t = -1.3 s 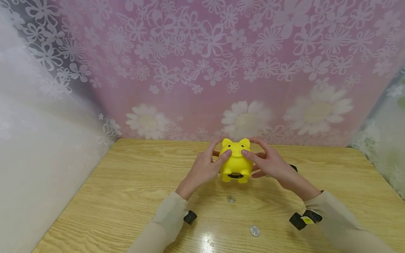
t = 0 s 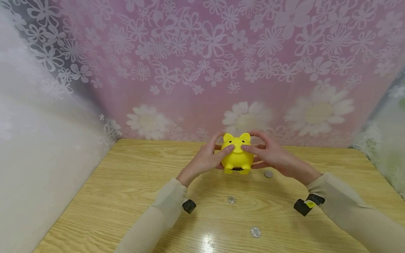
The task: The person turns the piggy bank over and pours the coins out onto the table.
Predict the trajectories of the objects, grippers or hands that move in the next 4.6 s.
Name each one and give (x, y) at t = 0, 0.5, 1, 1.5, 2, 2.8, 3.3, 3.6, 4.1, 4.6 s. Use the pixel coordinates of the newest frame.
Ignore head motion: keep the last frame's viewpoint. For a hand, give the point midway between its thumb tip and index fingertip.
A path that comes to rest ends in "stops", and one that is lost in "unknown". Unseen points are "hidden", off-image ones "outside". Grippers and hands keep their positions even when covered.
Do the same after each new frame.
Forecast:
yellow piggy bank: (237, 153) (237, 152) (239, 138) (238, 139) (238, 141) (238, 165) (236, 167) (236, 166) (238, 145) (238, 145)
left hand: (235, 140) (236, 141) (236, 152) (235, 152) (236, 152) (235, 147) (234, 148) (234, 149) (237, 155) (234, 159)
right hand: (249, 140) (249, 141) (253, 153) (253, 152) (252, 152) (250, 147) (250, 150) (250, 150) (249, 153) (251, 159)

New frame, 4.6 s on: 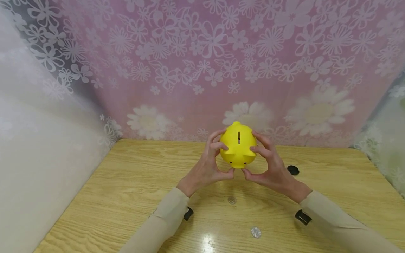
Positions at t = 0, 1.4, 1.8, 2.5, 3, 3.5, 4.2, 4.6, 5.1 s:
yellow piggy bank: (238, 145) (237, 156) (236, 163) (235, 162) (237, 149) (237, 148) (236, 156) (239, 162) (267, 157)
left hand: (234, 159) (235, 148) (234, 147) (232, 149) (235, 153) (233, 161) (232, 167) (234, 172) (228, 170)
right hand: (252, 159) (250, 149) (248, 149) (247, 153) (248, 152) (250, 160) (246, 163) (244, 169) (273, 164)

